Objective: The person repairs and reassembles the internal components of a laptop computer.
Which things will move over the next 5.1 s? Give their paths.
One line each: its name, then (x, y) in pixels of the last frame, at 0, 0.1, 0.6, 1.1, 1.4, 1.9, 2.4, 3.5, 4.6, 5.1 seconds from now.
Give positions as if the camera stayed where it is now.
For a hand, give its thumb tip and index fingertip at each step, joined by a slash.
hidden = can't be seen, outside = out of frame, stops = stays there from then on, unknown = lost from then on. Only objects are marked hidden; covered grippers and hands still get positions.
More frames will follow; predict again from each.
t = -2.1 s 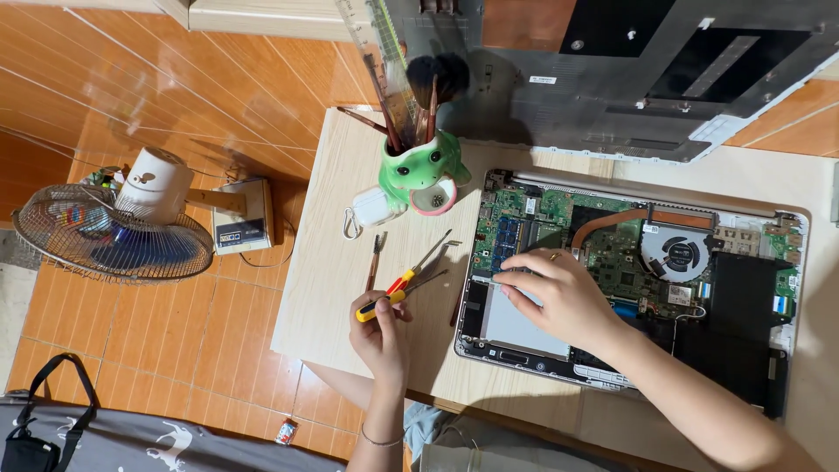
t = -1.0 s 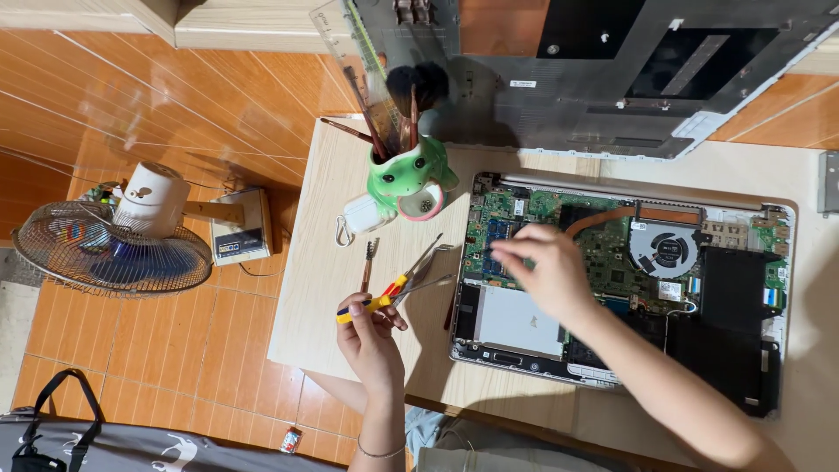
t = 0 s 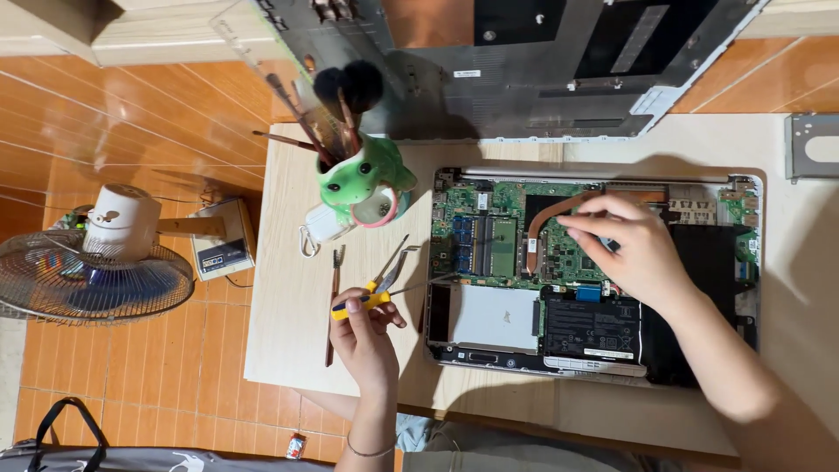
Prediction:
yellow and black screwdriver: (384, 298) (400, 286) (460, 232) (462, 231) (468, 233) (472, 235) (481, 247) (465, 234) (465, 232) (440, 249)
left hand: (349, 302)/(364, 293) (367, 290)/(379, 283) (439, 229)/(442, 227) (444, 230)/(445, 227) (457, 235)/(452, 229) (468, 240)/(459, 231) (485, 255)/(470, 244) (453, 237)/(451, 230) (449, 235)/(449, 228) (415, 251)/(421, 245)
right hand: (571, 239)/(559, 226) (574, 248)/(563, 236) (539, 267)/(531, 252) (533, 268)/(530, 252) (534, 265)/(531, 253) (530, 258)/(527, 246) (526, 253)/(518, 223) (531, 251)/(526, 229) (532, 254)/(524, 226) (541, 251)/(528, 229)

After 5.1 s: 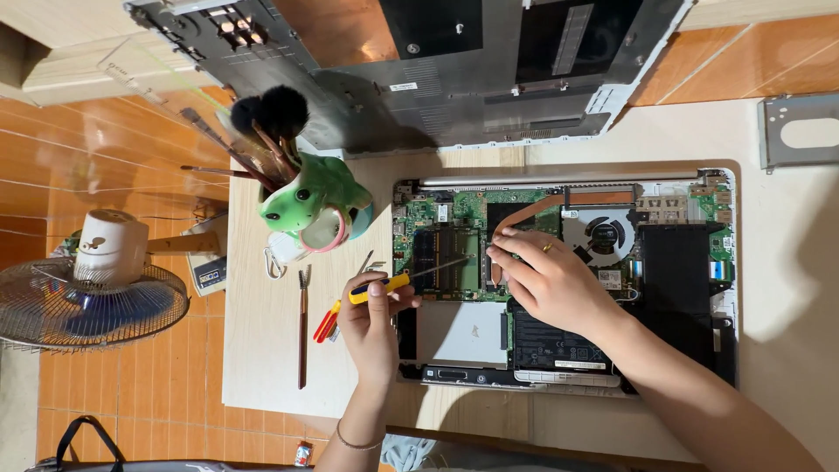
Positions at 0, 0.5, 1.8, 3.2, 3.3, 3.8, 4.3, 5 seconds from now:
yellow and black screwdriver: (402, 279) (415, 267) (423, 268) (405, 284) (404, 283) (403, 280) (430, 261) (436, 257)
left hand: (375, 284)/(384, 276) (392, 269)/(401, 272) (411, 270)/(409, 272) (398, 285)/(392, 284) (396, 284)/(390, 284) (395, 282)/(391, 281) (434, 258)/(418, 256) (443, 254)/(428, 252)
right hand: (507, 276)/(491, 254) (506, 279)/(491, 257) (501, 279)/(486, 250) (495, 264)/(490, 251) (494, 256)/(492, 248) (487, 279)/(495, 244) stops

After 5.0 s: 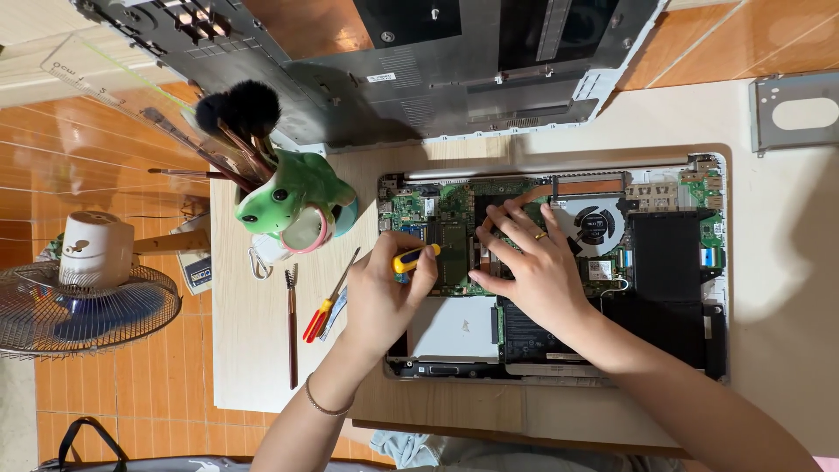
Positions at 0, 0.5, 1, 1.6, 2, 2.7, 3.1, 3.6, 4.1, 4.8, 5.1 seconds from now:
yellow and black screwdriver: (423, 254) (423, 254) (423, 257) (424, 258) (418, 259) (451, 263) (425, 235) (414, 245) (305, 369) (340, 362) (340, 362)
left hand: (431, 251)/(415, 249) (427, 251)/(413, 247) (427, 253)/(413, 249) (422, 251)/(411, 249) (418, 250)/(408, 249) (465, 252)/(445, 243) (435, 221)/(417, 219) (401, 229)/(392, 233) (334, 359)/(322, 343) (321, 321)/(313, 313) (320, 315)/(323, 296)

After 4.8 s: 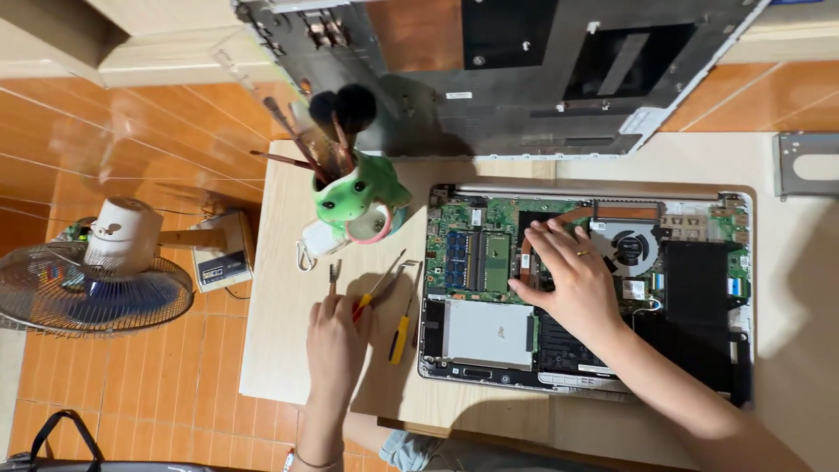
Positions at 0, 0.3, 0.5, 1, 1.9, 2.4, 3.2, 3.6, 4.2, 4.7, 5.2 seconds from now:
red and yellow screwdriver: (367, 298) (392, 285) (448, 261) (496, 242) hidden hidden hidden hidden hidden hidden hidden
left hand: (361, 307)/(353, 299) (377, 292)/(380, 276) (448, 273)/(439, 252) (502, 247)/(475, 251) (513, 253)/(497, 254) (528, 257)/(531, 242) (532, 250)/(539, 229) (526, 255)/(537, 232) (522, 246)/(524, 226) (532, 265)/(551, 250) (541, 263)/(559, 248)
right hand: (511, 280)/(531, 230) (512, 279)/(528, 235) (510, 280)/(527, 236) (512, 281)/(529, 235) (513, 280)/(531, 233) (525, 282)/(531, 246) (518, 289)/(529, 239) (520, 290)/(532, 244) (518, 288)/(533, 243) (521, 289)/(534, 252) (533, 280)/(536, 253)

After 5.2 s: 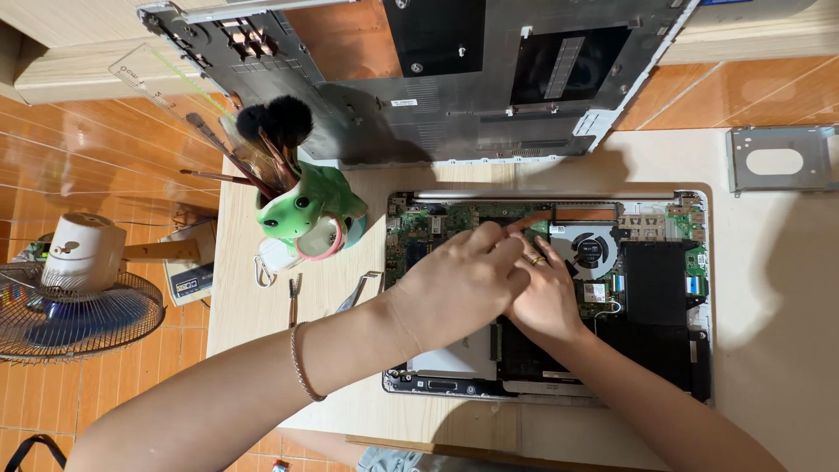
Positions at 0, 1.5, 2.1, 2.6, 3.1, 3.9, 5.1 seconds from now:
left hand: (488, 276)/(504, 260) (485, 281)/(504, 266) (486, 280)/(499, 265) (422, 235)/(447, 219) (460, 287)/(467, 276) (480, 300)/(489, 299) (418, 306)/(429, 280)
right hand: (494, 288)/(496, 260) (496, 291)/(493, 263) (483, 296)/(490, 258) (493, 284)/(487, 250) (480, 296)/(488, 255) (489, 296)/(492, 255) (477, 290)/(481, 256)

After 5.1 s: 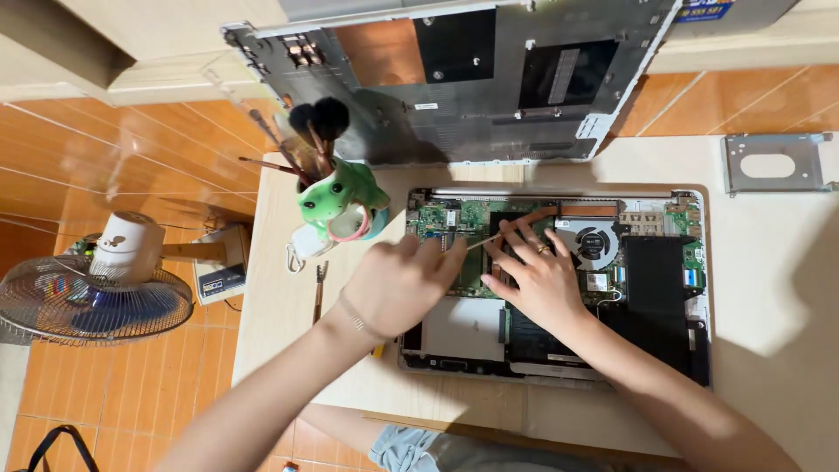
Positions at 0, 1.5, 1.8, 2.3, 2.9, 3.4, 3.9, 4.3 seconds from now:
red and yellow screwdriver: (459, 249) (368, 341) (360, 340) (348, 343) (318, 333) (283, 297) (298, 285) (304, 274)
green frog holder with brushes and ruler: (341, 197) (341, 197) (341, 197) (341, 197) (338, 208) (337, 207) (340, 216) (343, 219)
left hand: (436, 280)/(446, 256) (364, 348)/(364, 342) (358, 348)/(358, 340) (346, 351)/(347, 343) (310, 340)/(309, 339) (280, 302)/(271, 302) (298, 280)/(288, 294) (313, 266)/(300, 274)
right hand: (487, 277)/(491, 246) (459, 259)/(460, 255) (440, 258)/(437, 250) (352, 227)/(347, 217) (355, 258)/(327, 186) (358, 250)/(322, 179) (359, 250)/(334, 197) (367, 253)/(338, 201)

